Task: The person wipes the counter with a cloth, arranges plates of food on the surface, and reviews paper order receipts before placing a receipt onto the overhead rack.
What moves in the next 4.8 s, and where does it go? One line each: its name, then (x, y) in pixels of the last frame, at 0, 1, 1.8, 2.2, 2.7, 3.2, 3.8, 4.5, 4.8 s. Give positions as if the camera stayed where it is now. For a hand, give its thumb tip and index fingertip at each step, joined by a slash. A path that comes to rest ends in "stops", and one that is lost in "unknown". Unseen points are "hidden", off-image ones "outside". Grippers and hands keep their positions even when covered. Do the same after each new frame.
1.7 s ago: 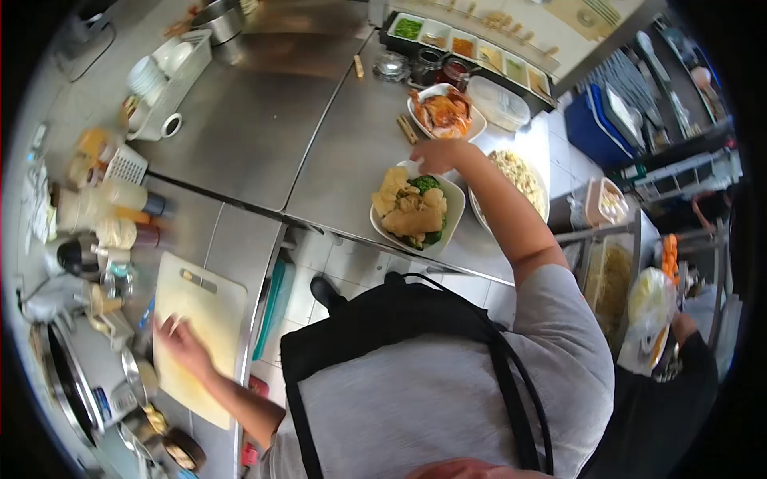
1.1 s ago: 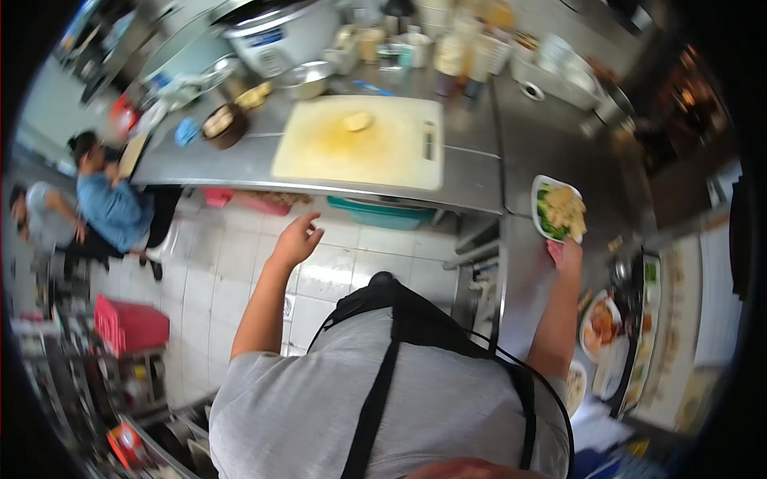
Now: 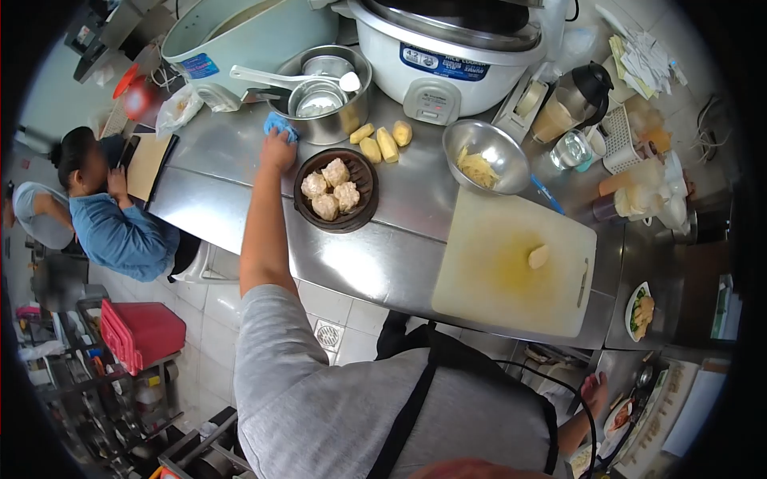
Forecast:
blue cloth: (279, 126) (590, 339) (608, 287) (605, 284) (617, 276) (591, 300) (615, 347) (605, 375) (596, 389)
left hand: (289, 143)/(283, 132) (573, 348)/(583, 335) (544, 173)/(540, 166) (543, 69)/(536, 67) (537, 68)/(532, 55) (583, 78)/(577, 55) (645, 294)/(644, 281) (630, 310)/(631, 306) (628, 308)/(629, 302)
right hand: (604, 373)/(599, 371) (589, 342)/(589, 326) (601, 305)/(609, 291) (601, 303)/(609, 290) (622, 286)/(626, 280) (584, 325)/(588, 314) (616, 354)/(618, 349) (611, 384)/(613, 376) (634, 437)/(633, 436)

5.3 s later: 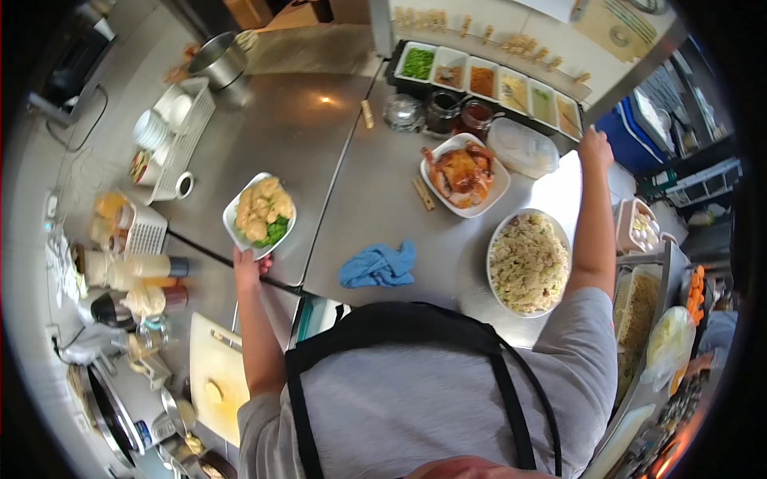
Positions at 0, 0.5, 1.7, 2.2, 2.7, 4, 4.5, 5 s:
metal tongs: (572, 121) (333, 168) (276, 185) (271, 181) (277, 199) (555, 107) (543, 108) (543, 108)
left hand: (249, 249)/(250, 238) (252, 253)/(247, 236) (251, 252)/(246, 236) (250, 251)/(247, 236) (251, 251)/(246, 234) (244, 248)/(242, 241) (227, 161)/(222, 154) (372, 114)/(349, 104)
right hand: (589, 138)/(588, 136) (357, 188)/(361, 175) (296, 195)/(297, 185) (284, 181)/(291, 175) (295, 202)/(300, 202) (562, 113)/(562, 114) (435, 158)/(436, 150) (396, 170)/(395, 163)

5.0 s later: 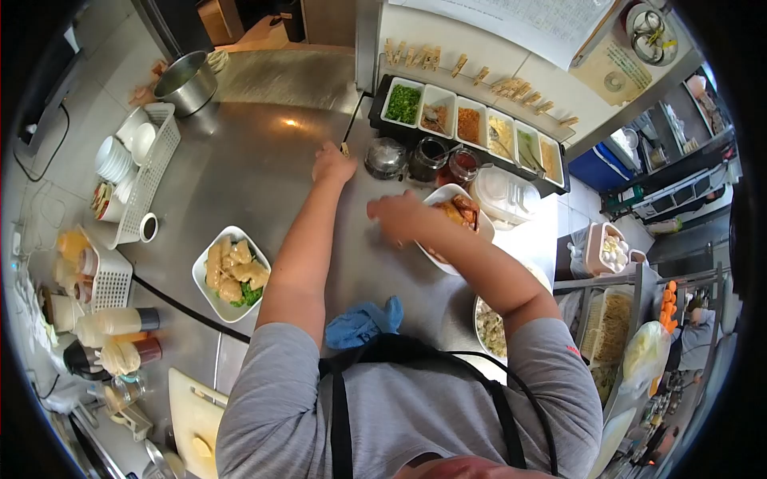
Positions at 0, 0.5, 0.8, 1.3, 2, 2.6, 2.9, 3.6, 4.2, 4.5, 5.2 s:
white bowl of broccoli with sauced pieces: (232, 273) (232, 273) (232, 273) (232, 273) (232, 273) (232, 273) (232, 273) (241, 263) (253, 269) stops
blue cloth: (364, 323) (364, 323) (364, 323) (364, 323) (364, 323) (364, 323) (364, 323) (358, 313) (280, 214) (208, 244) (278, 233)
wooden clothespin: (345, 148) (348, 147) (349, 143) (370, 130) (425, 80) (451, 61) hidden hidden hidden hidden hidden
wooden clothespin: (395, 238) (422, 147) (463, 60) (472, 71) hidden hidden hidden hidden hidden hidden hidden
left hand: (354, 159)/(328, 146) (342, 157)/(335, 157) (349, 149)/(348, 152) (363, 134)/(369, 138) (351, 175)/(354, 174) (348, 193)/(350, 189) (346, 195)/(346, 187) (223, 309)/(216, 305) (210, 300)/(210, 292) (208, 298)/(208, 288) (202, 248)/(208, 251)
right hand: (382, 228)/(380, 218) (428, 130)/(429, 122) (462, 54)/(466, 49) (472, 66)/(475, 62) (441, 76)/(442, 72) (460, 50)/(462, 49) (435, 60)/(436, 46) (353, 301)/(359, 286) (261, 211)/(262, 204) (206, 250)/(205, 244) (245, 232)/(244, 225)

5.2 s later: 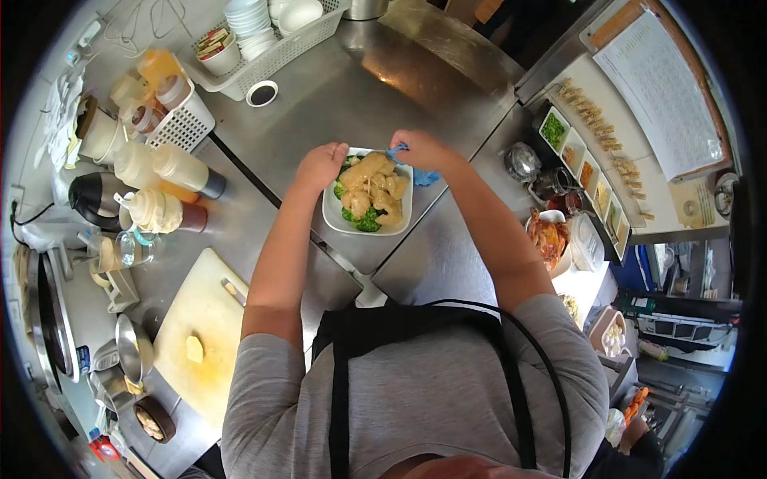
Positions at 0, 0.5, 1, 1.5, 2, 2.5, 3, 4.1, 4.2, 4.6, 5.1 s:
blue cloth: (417, 170) (425, 180) (426, 189) (435, 192) (423, 208) (420, 187) (432, 190) (459, 212) (459, 209) (456, 211) (453, 213)
squeeze bottle of dark sauce: (188, 170) (188, 170) (188, 170) (188, 170) (188, 170) (188, 170) (188, 170) (190, 155) (213, 147) (273, 188) (281, 185)
left hand: (344, 142)/(338, 148) (332, 154)/(331, 162) (325, 163)/(325, 172) (327, 200)/(332, 202) (328, 205)/(333, 206) (324, 193)/(333, 187) (325, 196)/(336, 192) (212, 155)/(182, 157) (232, 157)/(200, 153) (278, 197)/(277, 164) (281, 188)/(295, 164)
right hand: (397, 152)/(394, 146) (423, 177)/(415, 173) (429, 174)/(416, 170) (429, 205)/(425, 198) (439, 212)/(440, 196) (407, 152)/(400, 147) (434, 181)/(422, 180) (486, 224)/(484, 214) stops

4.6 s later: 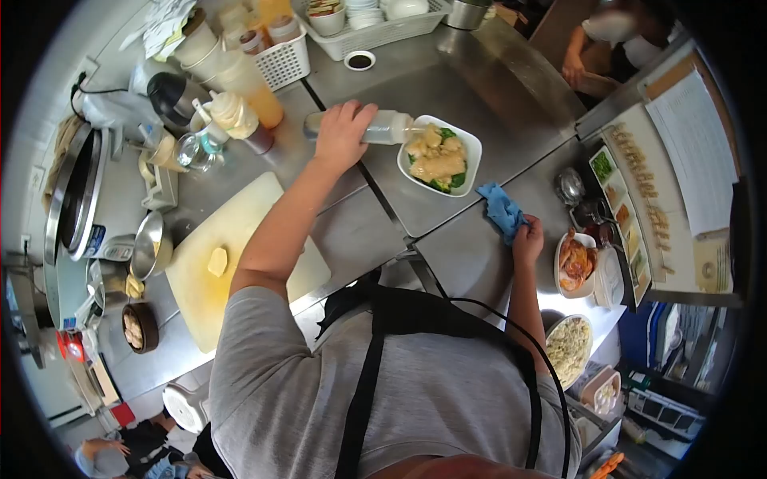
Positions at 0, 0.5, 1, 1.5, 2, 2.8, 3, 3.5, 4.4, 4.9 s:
white bowl of broccoli with sauced pieces: (440, 156) (440, 156) (440, 156) (440, 156) (440, 156) (423, 156) (368, 153) (315, 166) (377, 130) (489, 150)
blue cloth: (503, 211) (502, 211) (503, 211) (514, 210) (514, 173) (549, 111) (466, 76) (336, 71) (536, 142) (514, 246)
squeeze bottle of dark sauce: (363, 127) (370, 127) (356, 132) (272, 127) (204, 161) stops
left hand: (363, 138)/(374, 108) (369, 130)/(388, 113) (360, 133)/(370, 118) (300, 138)/(270, 117) (216, 157)/(189, 164) (383, 157)/(386, 160) (327, 163)/(334, 167) (275, 187)/(285, 186) (337, 137)/(349, 145) (456, 138)/(460, 155)
right hand: (525, 225)/(524, 218) (526, 227)/(525, 218) (525, 227)/(524, 218) (544, 212)/(544, 203) (511, 193)/(511, 179) (545, 117)/(546, 117) (470, 87)/(470, 81) (316, 75)/(314, 71) (532, 155)/(531, 143) (511, 271)/(510, 256)

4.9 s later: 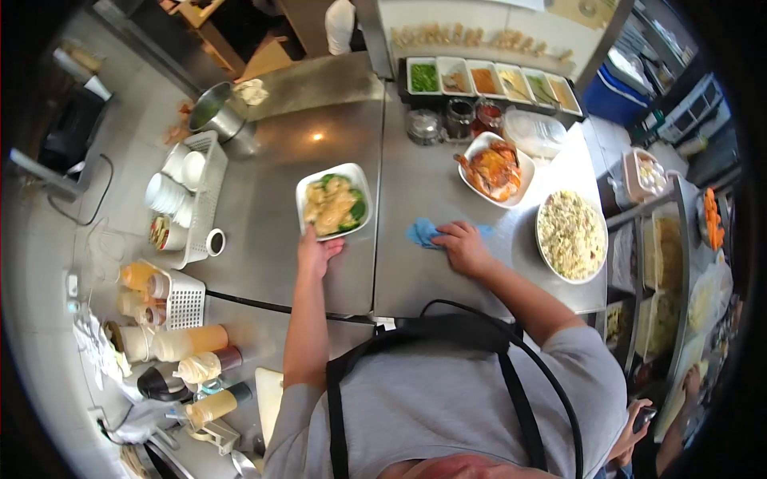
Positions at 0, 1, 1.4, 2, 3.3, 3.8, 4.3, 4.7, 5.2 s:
white bowl of broccoli with sauced pieces: (334, 201) (371, 165) stops
blue cloth: (431, 234) (366, 271) (360, 293) (337, 251) (475, 246) (394, 243) (379, 247) (416, 255) (335, 234)
white bowl of roast chicken: (496, 170) (496, 170) (496, 170) (496, 170) (411, 249) (351, 274) (351, 274) (356, 270) (360, 273)
left hand: (309, 223)/(327, 225) (371, 276)/(358, 260) (344, 292)/(338, 290) (320, 283)/(312, 273) (381, 278)/(381, 268) (293, 294)/(301, 288) (310, 259)/(316, 260) (314, 278)/(323, 281) (330, 237)/(332, 241)
right hand: (450, 251)/(436, 244) (368, 264)/(357, 254) (351, 276)/(346, 274) (343, 279)/(327, 274) (480, 238)/(481, 234) (362, 221)/(360, 216) (345, 237)/(342, 228) (397, 242)/(404, 232) (339, 237)/(336, 228)

